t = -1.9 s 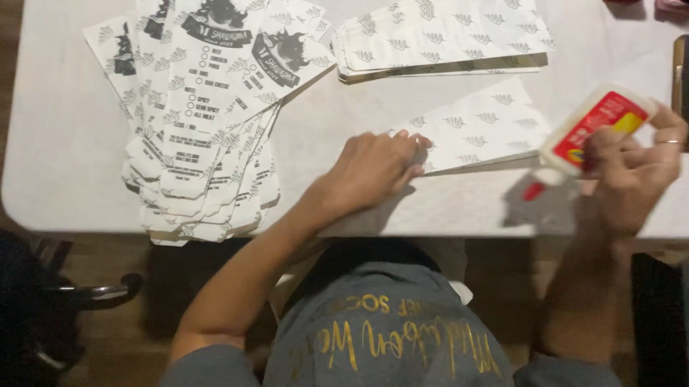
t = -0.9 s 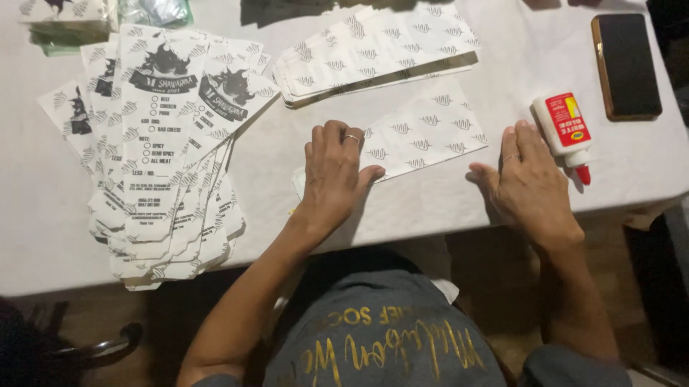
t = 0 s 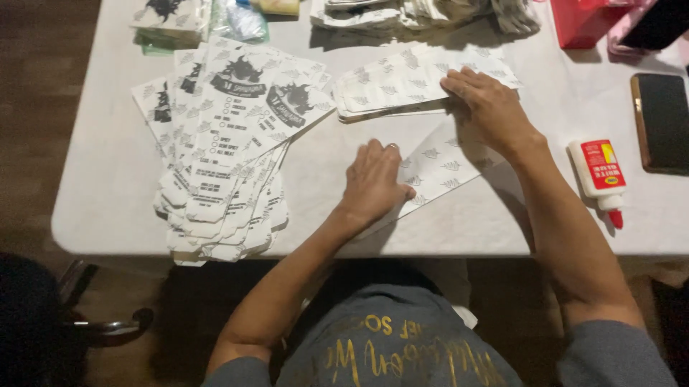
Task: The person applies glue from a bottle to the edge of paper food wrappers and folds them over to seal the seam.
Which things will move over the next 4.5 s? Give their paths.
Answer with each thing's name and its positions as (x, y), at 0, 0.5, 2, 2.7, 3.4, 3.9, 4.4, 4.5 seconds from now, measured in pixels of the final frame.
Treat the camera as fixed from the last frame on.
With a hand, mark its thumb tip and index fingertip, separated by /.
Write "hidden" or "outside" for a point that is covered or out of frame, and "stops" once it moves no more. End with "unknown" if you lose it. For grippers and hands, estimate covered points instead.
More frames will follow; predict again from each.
white glue bottle with red label: (600, 175) (600, 175) (584, 155) (564, 157) (513, 161) (568, 155) (581, 151) (563, 151)
printed paper food wrapper: (428, 174) (217, 84) (226, 125) stops
printed paper food wrapper: (425, 77) (422, 133) (433, 151) (434, 156) (426, 154) (431, 159) stops
left hand: (415, 194)/(395, 166) (173, 98)/(169, 76) (384, 185)/(381, 184) (392, 194)/(381, 182) (385, 178)/(382, 176) (381, 173)/(382, 172) stops
right hand: (454, 101)/(441, 80) (466, 145)/(434, 128) (586, 154)/(620, 148) (563, 158)/(595, 150) (503, 166)/(537, 158) (559, 150)/(594, 152) (573, 147)/(620, 149) (559, 147)/(593, 146)

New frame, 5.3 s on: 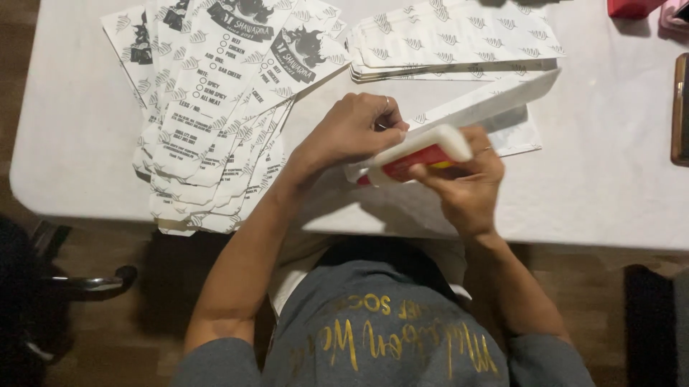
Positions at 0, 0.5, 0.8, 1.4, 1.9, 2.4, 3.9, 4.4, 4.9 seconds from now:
white glue bottle with red label: (418, 157) (614, 156) (631, 156) (631, 156) (631, 156) (631, 156) (632, 157) (616, 154) (562, 156)
printed paper food wrapper: (458, 116) (456, 131) (465, 127) (449, 128) (397, 70) (150, 64) (142, 65) stops
printed paper food wrapper: (454, 34) (454, 34) (454, 34) (454, 34) (462, 32) (449, 132) (463, 131) stops
left hand: (400, 137)/(398, 135) (411, 194)/(423, 160) (409, 189)/(426, 161) (432, 163)/(401, 111) (353, 120)/(342, 120) (262, 102)/(217, 91) (402, 160)/(407, 166) (398, 162)/(404, 168) (415, 151)/(405, 148)
right hand: (412, 167)/(442, 145) (623, 139)/(643, 117) (419, 223)/(438, 152) (531, 123)/(555, 86) (499, 56)/(478, 50) (481, 148)/(462, 139) (615, 159)/(642, 156) (601, 159)/(641, 153) (531, 165)/(577, 160)

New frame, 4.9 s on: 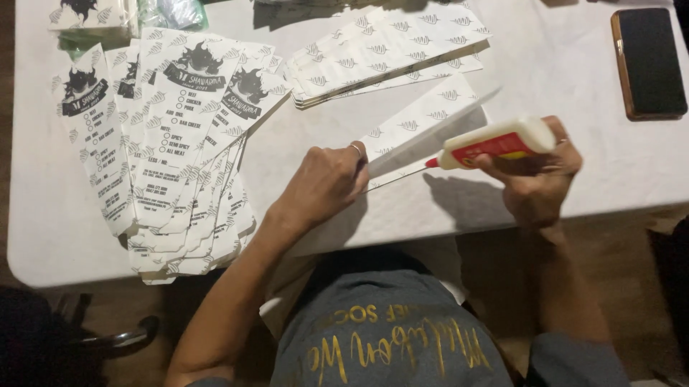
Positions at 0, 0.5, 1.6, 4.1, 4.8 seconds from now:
white glue bottle with red label: (495, 145) (555, 123) (407, 170) (534, 145) (534, 145)
printed paper food wrapper: (407, 133) (407, 138) (408, 131) (167, 86) (176, 132)
left hand: (366, 165)/(356, 165) (361, 162)/(353, 161) (360, 155)/(352, 157) (142, 137)/(119, 99) (148, 140)/(85, 155)
right hand: (475, 158)/(518, 144) (534, 133)/(584, 113) (394, 186)/(421, 164) (475, 69)/(482, 30) (437, 70)/(410, 57)

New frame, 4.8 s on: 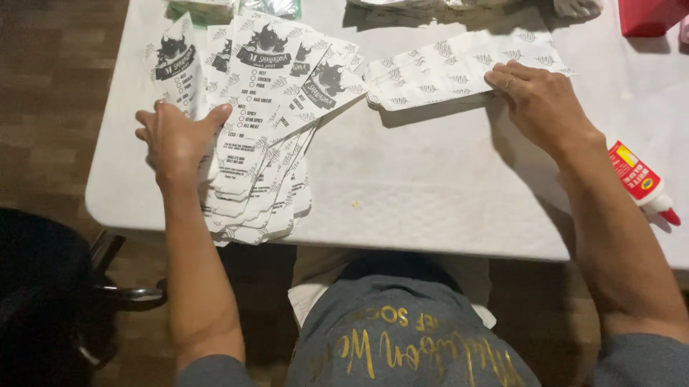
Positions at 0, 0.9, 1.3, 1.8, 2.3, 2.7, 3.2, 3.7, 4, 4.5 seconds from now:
white glue bottle with red label: (637, 180) (621, 176) (669, 181) outside (628, 190) (578, 184) (668, 174) (538, 188) (455, 196) (617, 164)
printed paper food wrapper: (181, 95) (251, 98) stops
printed paper food wrapper: (463, 71) (475, 166) (481, 166) (478, 164) (482, 165) (479, 162) (487, 161) (481, 158) (479, 155) (474, 169)
left hand: (230, 110)/(172, 114) (403, 185)/(388, 156) (438, 204)/(434, 183) (427, 197)/(429, 199) (433, 191)/(425, 195) (433, 177)/(427, 177) (430, 172)/(423, 172) (428, 164)/(423, 168) (428, 163)/(424, 166) (431, 192)/(429, 200)
right hand: (513, 93)/(488, 76) (630, 181)/(658, 151) (652, 184)/(670, 173) outside (618, 195)/(670, 186) (563, 189)/(606, 179) (655, 174)/outside (529, 198)/(566, 183) (445, 209)/(473, 189) (622, 157)/(657, 151)

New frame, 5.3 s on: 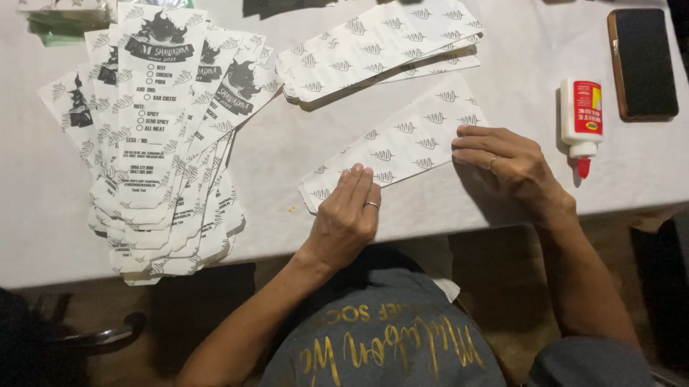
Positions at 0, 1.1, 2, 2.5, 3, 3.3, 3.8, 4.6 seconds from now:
printed paper food wrapper: (396, 148) (399, 145) (402, 146) (400, 143) (394, 151) (390, 147) (404, 136) (118, 73)
left hand: (367, 190)/(375, 183) (365, 189)/(374, 182) (361, 231)/(357, 203) (387, 179)/(369, 178) (385, 181)/(359, 140) (322, 198)/(311, 167) (393, 164)/(356, 124) (149, 148)/(123, 117)
right hand: (461, 157)/(455, 154) (467, 154)/(457, 160) (363, 258)/(359, 183) (450, 155)/(466, 121) (421, 131)/(432, 89) (437, 124)/(460, 69) (458, 93)/(498, 58) (414, 71)/(388, 64)

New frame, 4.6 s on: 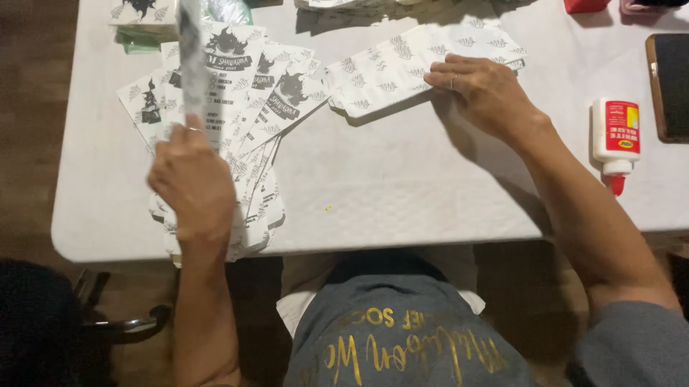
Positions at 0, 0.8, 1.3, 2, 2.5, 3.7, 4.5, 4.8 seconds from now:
white glue bottle with red label: (617, 138) (617, 138) (617, 138) (615, 129) (658, 132) (644, 141) (648, 146) (642, 146)
printed paper food wrapper: (192, 81) (232, 125) stops
printed paper food wrapper: (422, 67) (422, 66) (457, 125) (458, 136) (461, 129) stops
left hand: (207, 147)/(189, 119) (369, 131)/(358, 129) (426, 179)/(417, 159) (394, 181)/(408, 189) (396, 174)/(413, 178) (421, 182)/(405, 185) (426, 157)/(437, 174) (449, 162)/(446, 169)
right hand: (450, 88)/(426, 81) (435, 93)/(419, 81) (461, 162)/(448, 159) (582, 141)/(609, 134) (650, 127)/(662, 121) (647, 140)/(669, 121) (651, 143)/(672, 129) (649, 142)/(668, 135)

